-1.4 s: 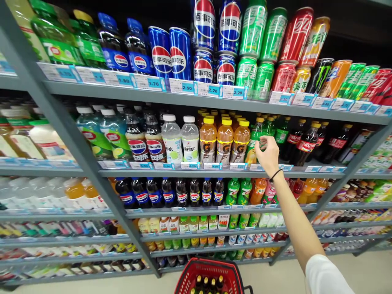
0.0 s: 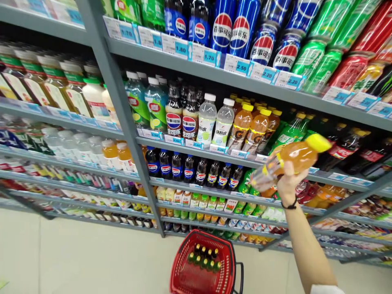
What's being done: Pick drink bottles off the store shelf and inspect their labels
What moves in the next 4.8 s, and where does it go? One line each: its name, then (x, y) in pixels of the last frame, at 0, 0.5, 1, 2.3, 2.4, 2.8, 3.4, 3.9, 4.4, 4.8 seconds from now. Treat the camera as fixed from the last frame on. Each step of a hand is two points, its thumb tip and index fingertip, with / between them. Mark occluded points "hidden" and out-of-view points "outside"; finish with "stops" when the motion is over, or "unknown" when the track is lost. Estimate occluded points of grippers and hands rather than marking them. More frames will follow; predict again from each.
orange Gatorade bottle with yellow cap: (289, 162) (211, 245) (191, 238) (197, 234) (200, 235) (218, 240) (275, 252) (293, 259) (307, 265) (313, 269)
right hand: (285, 160)/(291, 148) (201, 242)/(217, 224) (206, 242)/(197, 242) (204, 259)/(205, 244) (206, 260)/(203, 248) (220, 256)/(200, 261) (276, 274)/(260, 293) (316, 293)/outside outside/(306, 290) outside/(318, 284)

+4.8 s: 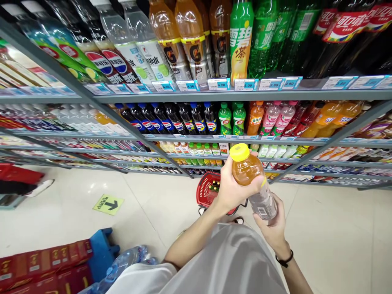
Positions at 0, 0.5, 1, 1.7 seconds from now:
orange Gatorade bottle with yellow cap: (254, 183) (246, 184) (230, 182) (229, 181)
left hand: (266, 180)/(253, 155) (235, 155)/(236, 150) (214, 153)/(224, 139) (189, 155)/(219, 140)
right hand: (252, 213)/(266, 194) (249, 218)/(270, 193) (234, 217)/(249, 191) (240, 200)/(257, 189)

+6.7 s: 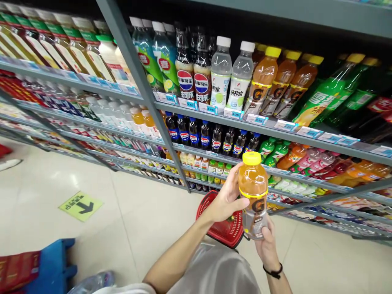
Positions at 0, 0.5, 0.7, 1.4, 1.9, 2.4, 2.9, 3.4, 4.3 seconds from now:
orange Gatorade bottle with yellow cap: (254, 196) (237, 203) (234, 201) (220, 194) (217, 194) (208, 195) (201, 192) (204, 190) (208, 200)
left hand: (252, 205)/(245, 166) (241, 217)/(231, 174) (236, 215)/(226, 175) (223, 196)/(220, 162) (211, 185)/(218, 163) (192, 169)/(214, 158) (183, 162)/(207, 155) (193, 180)/(204, 163) (212, 208)/(191, 177)
right hand: (259, 225)/(256, 210) (246, 220)/(218, 234) (239, 220)/(212, 233) (237, 216)/(207, 223) (227, 232)/(231, 211) (214, 228)/(230, 220) (212, 228)/(197, 222) (203, 223)/(222, 204) (227, 218)/(220, 203)

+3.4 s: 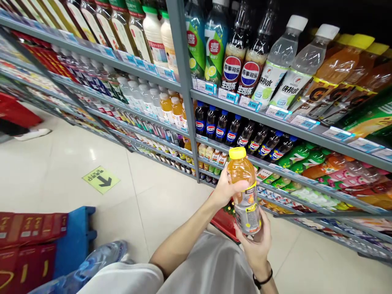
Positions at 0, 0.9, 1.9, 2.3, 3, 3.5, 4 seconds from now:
orange Gatorade bottle with yellow cap: (244, 193) (246, 196) (255, 197) (254, 199) (254, 203) (248, 200) (252, 204)
left hand: (248, 185)/(248, 165) (292, 227)/(249, 182) (310, 227)/(274, 183) (309, 253)/(277, 190) (303, 259)/(274, 190) (283, 244)/(260, 180) (271, 234)/(244, 164)
right hand: (236, 224)/(257, 208) (261, 224)/(250, 205) (272, 230)/(259, 212) (273, 232)/(253, 213) (274, 235)/(250, 227) (260, 235)/(260, 207) (254, 222)/(287, 225)

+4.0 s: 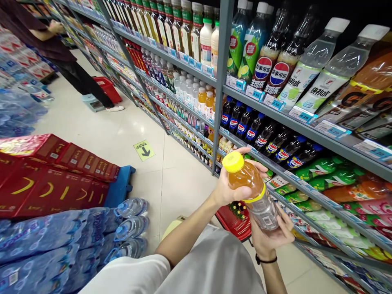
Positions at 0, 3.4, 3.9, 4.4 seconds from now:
orange Gatorade bottle with yellow cap: (251, 192) (247, 227) stops
orange Gatorade bottle with yellow cap: (361, 90) (361, 90) (376, 92) outside
left hand: (252, 195)/(249, 147) (351, 115)/(345, 108) (389, 98)/outside outside

